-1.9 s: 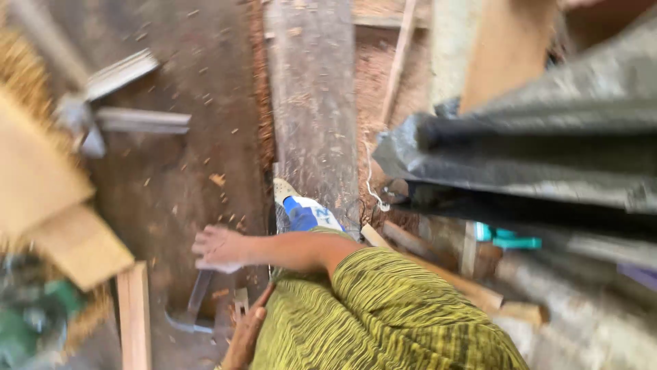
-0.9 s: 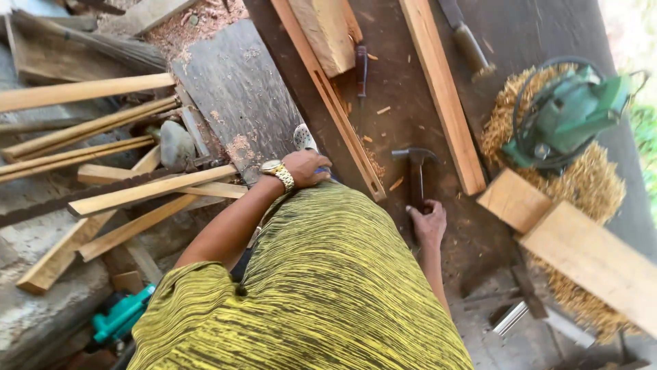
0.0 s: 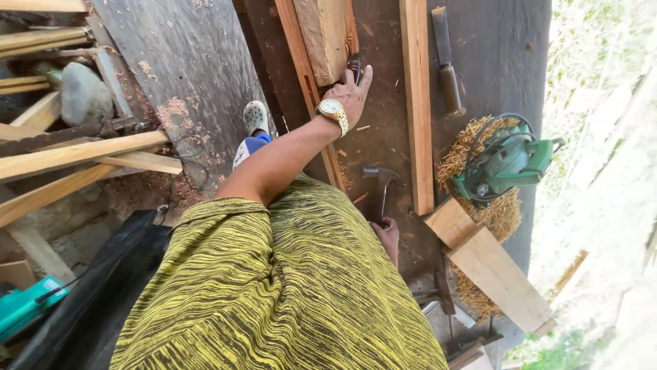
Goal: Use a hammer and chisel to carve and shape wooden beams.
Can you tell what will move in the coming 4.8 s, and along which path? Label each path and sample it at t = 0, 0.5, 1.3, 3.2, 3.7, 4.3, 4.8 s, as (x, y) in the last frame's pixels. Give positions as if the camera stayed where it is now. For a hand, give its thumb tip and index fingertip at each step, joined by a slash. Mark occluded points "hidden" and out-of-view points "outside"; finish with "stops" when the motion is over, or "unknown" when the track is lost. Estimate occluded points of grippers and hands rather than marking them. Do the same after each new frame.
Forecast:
claw hammer: (382, 198) (383, 197) (382, 197) (404, 134) (413, 84) (381, 50) (511, 51)
narrow chisel with reddish-brown handle: (354, 70) (355, 76) (291, 31) hidden (301, 30) (307, 36) (306, 38)
left hand: (352, 95)/(367, 63) (370, 75)/(365, 47) outside/(304, 8) unknown
right hand: (371, 220)/(382, 218) (374, 221)/(381, 215) (364, 208)/(368, 206) (381, 158)/(397, 151) (383, 118)/(408, 105) (366, 85)/(375, 77) (453, 47)/(480, 46)

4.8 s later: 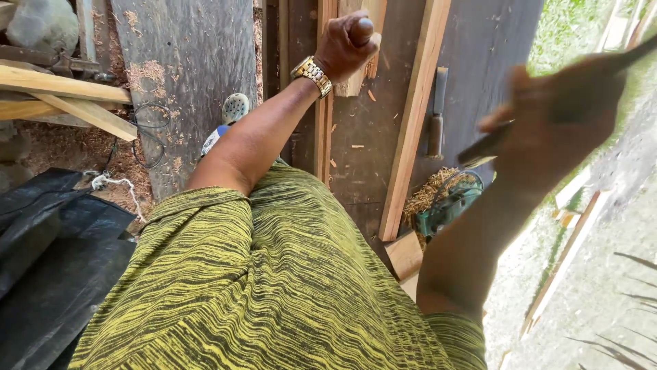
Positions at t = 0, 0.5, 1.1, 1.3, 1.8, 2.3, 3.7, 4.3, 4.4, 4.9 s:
claw hammer: (585, 82) (397, 70) (449, 48) (396, 71) (492, 79) (503, 61) (370, 177) (386, 174) stops
narrow chisel with reddish-brown handle: (354, 39) (351, 46) (353, 39) (350, 45) (350, 36) (348, 36) hidden (331, 37) stops
left hand: (377, 34)/(364, 30) (373, 41)/(366, 39) (375, 38)/(367, 37) (366, 45)/(364, 46) (374, 37)/(354, 41) (374, 36)/(352, 44) unknown
right hand: (533, 69)/(550, 76) (390, 107)/(405, 92) (435, 107)/(445, 92) (387, 116)/(405, 102) (455, 88)/(477, 65) (428, 80)/(455, 82) (349, 192)/(360, 200) (362, 189)/(373, 196) stops

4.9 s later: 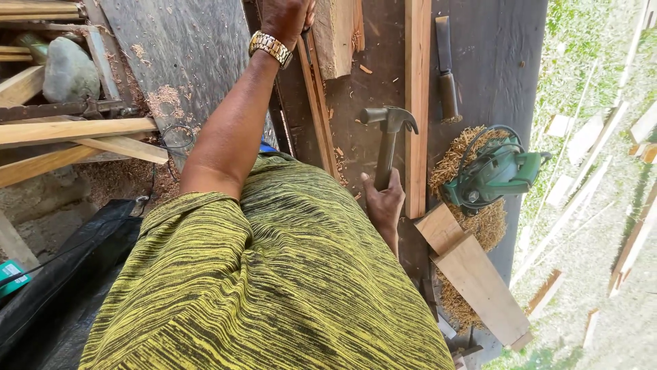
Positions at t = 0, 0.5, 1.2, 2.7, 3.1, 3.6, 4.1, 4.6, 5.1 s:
claw hammer: (386, 153) (401, 129) (410, 31) (438, 21) (487, 21) (386, 76) (412, 122) stops
narrow chisel with reddish-brown handle: (303, 23) (320, 10) (314, 21) (321, 25) (319, 26) (335, 105) (309, 27) (296, 23) (298, 24)
left hand: outside/(308, 9) (343, 2)/(341, 5) (338, 10)/(322, 17) (342, 20)/(327, 24) (344, 20)/(328, 23) (350, 79)/(336, 86) outside outside outside/(299, 4)
right hand: (364, 174)/(376, 176) (377, 158)/(391, 155) (382, 76)/(390, 70) (418, 51)/(436, 28) (405, 65)/(426, 61) (370, 114)/(384, 103) (387, 145)/(399, 143) stops

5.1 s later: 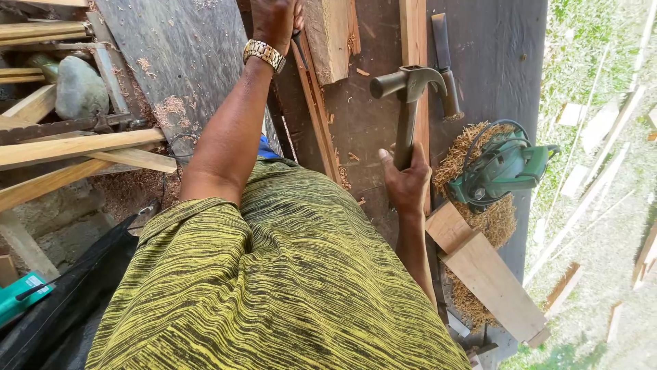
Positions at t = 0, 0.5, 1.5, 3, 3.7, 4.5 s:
claw hammer: (406, 124) (404, 125) (411, 104) (612, 3) outside (620, 34)
narrow chisel with reddish-brown handle: (294, 32) (298, 33) (317, 12) (313, 18) stops
left hand: outside/(294, 12) outside/(305, 17) outside/(331, 5) (337, 9)/(322, 11) (338, 11)/(317, 20) (340, 16)/(318, 27)
right hand: (383, 152)/(396, 151) (381, 152)/(393, 150) (386, 138)/(405, 141) (460, 5)/outside (541, 8)/(552, 3) outside

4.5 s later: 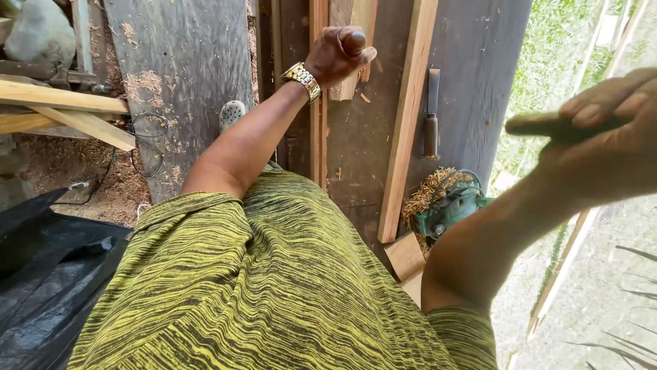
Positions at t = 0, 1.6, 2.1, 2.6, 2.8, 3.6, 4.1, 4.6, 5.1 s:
claw hammer: (595, 125) (406, 165) (407, 166) (413, 158) (425, 147) (522, 100) (398, 91) (611, 118) (494, 72)
narrow chisel with reddish-brown handle: (348, 48) (322, 44) (323, 45) (351, 44) (364, 43) (350, 44) (354, 60) (354, 47) (356, 49)
left hand: (373, 51)/(351, 54) (336, 11)/(329, 27) (337, 12)/(331, 28) unknown
right hand: (648, 84)/(603, 100) (378, 182)/(389, 185) (379, 183)/(389, 185) (384, 177)/(396, 179) (395, 169)/(408, 172) (461, 110)/(484, 111) (392, 125)/(410, 113) (634, 112)/(624, 112) (447, 108)/(474, 106)

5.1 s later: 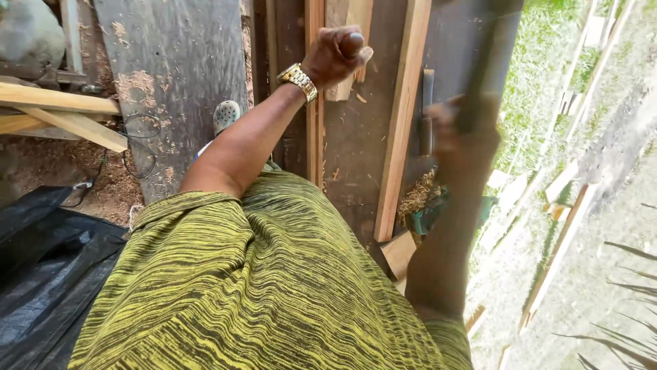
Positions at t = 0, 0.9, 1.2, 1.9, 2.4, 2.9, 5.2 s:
claw hammer: (480, 72) (499, 85) (371, 79) (390, 178) (375, 187) (357, 189) (359, 189)
narrow chisel with reddish-brown handle: (345, 50) (338, 54) (334, 46) (323, 53) (274, 75) (287, 122) hidden
left hand: (367, 51)/(349, 54) (365, 53)/(349, 58) (363, 56)/(358, 47) (344, 57)/(332, 64) (310, 91)/(328, 53) (298, 135)/(294, 130) unknown
right hand: (436, 108)/(462, 106) (428, 95)/(449, 97) (370, 119)/(386, 106) (361, 194)/(370, 199) (352, 203)/(362, 210) (342, 206)/(351, 210) (340, 207)/(346, 214)

